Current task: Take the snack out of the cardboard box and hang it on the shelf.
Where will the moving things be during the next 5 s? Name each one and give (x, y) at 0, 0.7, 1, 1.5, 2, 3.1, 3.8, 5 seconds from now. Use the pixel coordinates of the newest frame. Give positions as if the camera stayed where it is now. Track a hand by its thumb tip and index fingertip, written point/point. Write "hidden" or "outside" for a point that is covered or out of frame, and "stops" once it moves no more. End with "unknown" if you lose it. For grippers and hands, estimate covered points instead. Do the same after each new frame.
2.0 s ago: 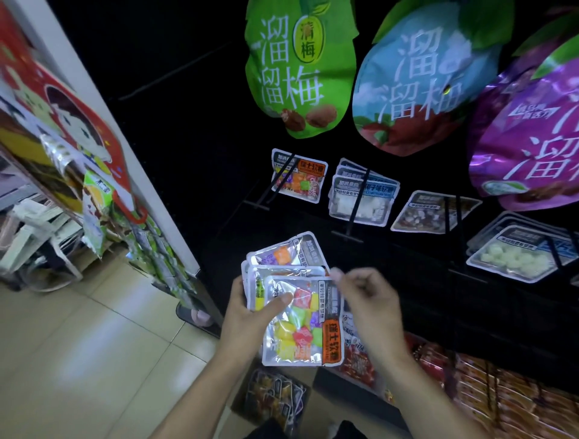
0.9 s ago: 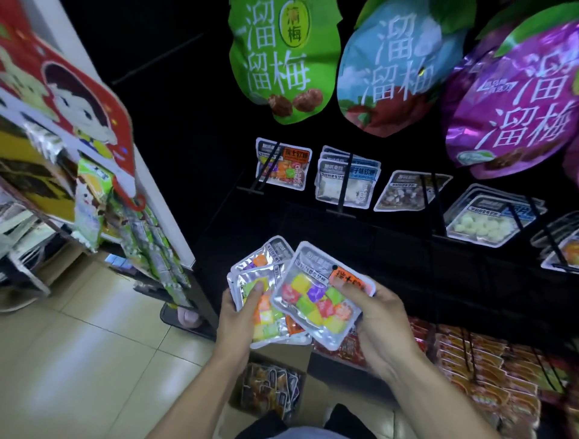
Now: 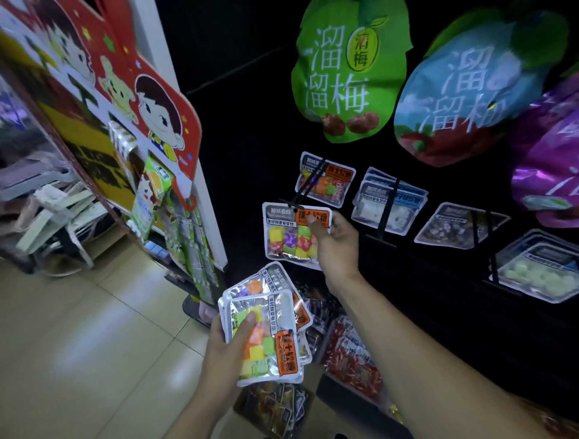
multicolored cube candy packet: (297, 235) (318, 191) (322, 185) (322, 183) (322, 183) (322, 183) (322, 183) hidden
multicolored cube candy packet: (264, 338) (272, 324) (258, 323) (289, 307) (323, 301) (299, 211) (312, 178) (312, 178)
multicolored cube candy packet: (267, 288) (274, 273) (263, 273) (282, 261) (260, 289) (257, 289) (264, 273) (298, 220)
multicolored cube candy packet: hidden hidden hidden hidden hidden (280, 335) (285, 319) (271, 313)
left hand: (254, 317)/(245, 307) (260, 309)/(246, 294) (247, 308)/(233, 294) (283, 296)/(272, 285) (271, 298)/(263, 288) (258, 305)/(254, 298) (269, 291)/(263, 281) (266, 306)/(255, 295)
right hand: (311, 220)/(309, 217) (328, 191)/(322, 193) (336, 195)/(344, 187) (300, 309)/(316, 312) (342, 289)/(342, 291) (318, 202)/(313, 199) (304, 253)/(314, 257) (318, 213)/(321, 214)

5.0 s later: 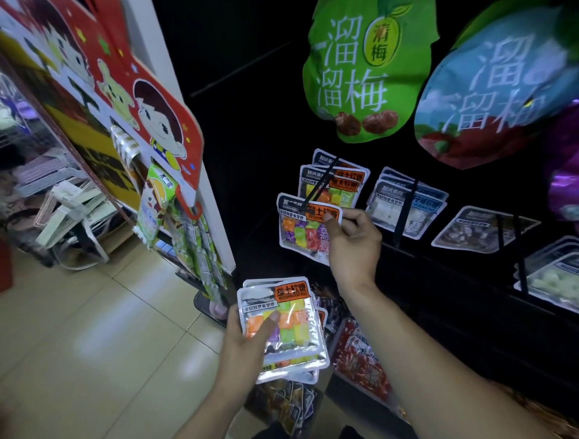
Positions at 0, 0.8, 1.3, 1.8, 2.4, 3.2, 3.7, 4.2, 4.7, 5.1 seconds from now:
multicolored cube candy packet: (308, 229) (329, 197) (327, 195) (327, 195) (327, 195) hidden hidden hidden hidden hidden
multicolored cube candy packet: (280, 321) (281, 311) (297, 310) (318, 255) (320, 217) (329, 197) stops
multicolored cube candy packet: (291, 364) (290, 353) (306, 357) (280, 343) (277, 341) (300, 324) (355, 281) (310, 233) stops
multicolored cube candy packet: hidden hidden hidden hidden hidden hidden (285, 322) (279, 335) (279, 330) (283, 330)
multicolored cube candy packet: hidden hidden hidden (264, 294) (263, 288) (278, 275) (261, 279) (259, 290) (257, 285) (262, 285)
left hand: (275, 313)/(264, 301) (277, 302)/(266, 289) (300, 306)/(276, 290) (275, 322)/(254, 311) (272, 320)/(251, 304) (295, 308)/(279, 293) (271, 304)/(262, 292) (262, 317)/(258, 307) (263, 312)/(256, 302) (268, 312)/(261, 302)
right hand: (330, 217)/(333, 218) (349, 198)/(355, 196) (307, 301)/(318, 299) (333, 247)/(332, 239) (335, 210)/(336, 212) (310, 315)/(331, 309) (365, 272)/(370, 264) (323, 221)/(324, 217) (325, 225)/(324, 222) (330, 225)/(328, 224)

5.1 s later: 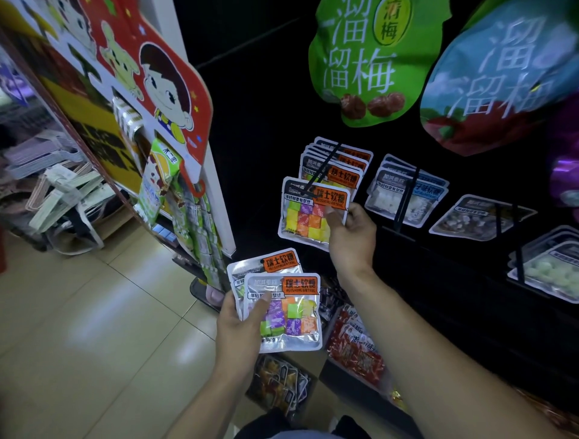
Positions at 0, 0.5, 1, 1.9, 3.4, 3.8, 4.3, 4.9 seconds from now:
multicolored cube candy packet: (313, 214) (328, 187) (328, 187) (328, 187) hidden hidden hidden hidden
multicolored cube candy packet: (282, 312) (281, 311) (297, 305) (308, 215) (323, 175) (323, 175) hidden hidden
multicolored cube candy packet: (262, 268) (261, 266) (261, 263) (279, 307) (300, 226) (307, 220) (320, 203) (310, 190)
left hand: (267, 295)/(261, 285) (265, 294)/(259, 284) (272, 288)/(264, 280) (269, 307)/(269, 297) (288, 221)/(284, 216) (292, 214)/(286, 202) (313, 195)/(300, 178) (312, 241)/(287, 218)
right hand: (331, 210)/(329, 208) (341, 211)/(352, 209) (316, 291)/(323, 288) (333, 202)/(334, 214) (337, 201)/(338, 204) (342, 199)/(344, 201) (345, 194)/(349, 196) (348, 235)/(352, 230)

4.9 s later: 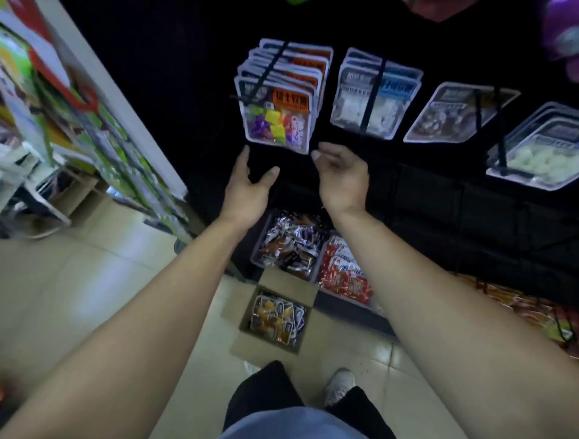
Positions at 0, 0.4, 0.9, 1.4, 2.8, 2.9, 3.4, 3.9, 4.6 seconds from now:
yellow mango candy packet: hidden hidden hidden hidden hidden hidden hidden (298, 336) (299, 317)
yellow mango candy packet: hidden hidden hidden hidden (290, 330) (290, 329) (295, 311) (283, 321) (274, 316)
bunch of candy packets: hidden hidden hidden hidden (267, 332) (267, 333) (269, 322) (267, 308) (263, 306)
left hand: (275, 167)/(245, 146) (282, 318)/(277, 307) (260, 341)/(259, 319) (266, 344)/(254, 305) (274, 322)/(274, 301) (271, 322)/(271, 313) (270, 315)/(265, 312) (270, 310)/(272, 313) (272, 313)/(270, 315)
right hand: (315, 153)/(319, 148) (305, 307)/(304, 298) (272, 332)/(282, 312) (268, 320)/(269, 311) (279, 327)/(274, 309) (289, 330)/(281, 313) (302, 312)/(302, 303) (289, 316)/(290, 312) (304, 311)/(306, 304)

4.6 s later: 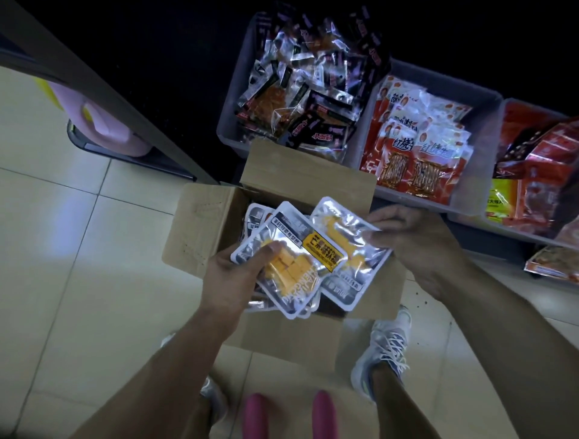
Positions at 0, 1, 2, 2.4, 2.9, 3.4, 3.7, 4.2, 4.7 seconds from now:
yellow mango candy packet: (348, 252) (268, 294) (176, 301) hidden hidden hidden hidden hidden hidden
bunch of candy packets: (258, 235) (238, 329) (175, 380) hidden hidden hidden hidden hidden hidden
left hand: (281, 250)/(277, 254) (265, 292)/(255, 278) (139, 319)/(160, 294) unknown
right hand: (360, 236)/(365, 220) (281, 259)/(276, 259) (332, 238)/(336, 251) unknown

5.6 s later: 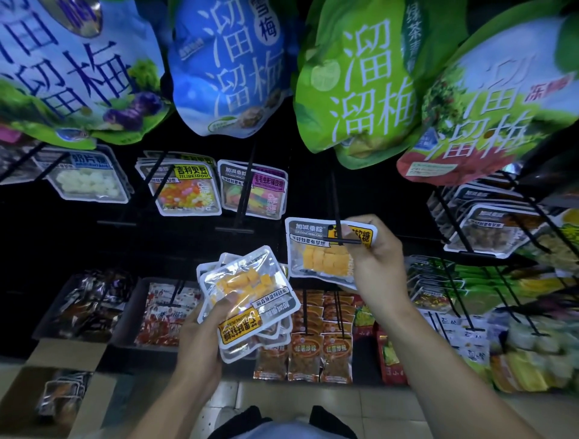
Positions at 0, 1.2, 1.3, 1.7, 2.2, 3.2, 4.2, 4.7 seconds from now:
yellow mango candy packet: (329, 253) (332, 245) (329, 228) (322, 197) stops
yellow mango candy packet: (249, 297) (245, 297) (247, 298) (250, 302) (257, 293) (327, 294) (328, 270) (335, 264)
yellow mango candy packet: hidden hidden hidden (291, 279) (277, 282) (249, 288) (250, 303) (249, 307)
bunch of candy packets: (256, 339) (252, 344) (253, 345) (254, 350) (247, 352) (247, 339) (257, 355) (256, 360)
left hand: (238, 302)/(237, 293) (229, 303)/(233, 285) (230, 304)/(233, 287) (235, 309)/(236, 292) (234, 308)/(238, 295) (245, 292)/(239, 290) (246, 311)/(241, 307) (245, 315)/(239, 309)
right hand: (344, 225)/(339, 232) (345, 227)/(336, 220) (339, 212)/(336, 214) (348, 208)/(358, 209) (279, 283)/(287, 294) (332, 286)/(320, 287) (344, 285)/(339, 272) (348, 276)/(346, 263)

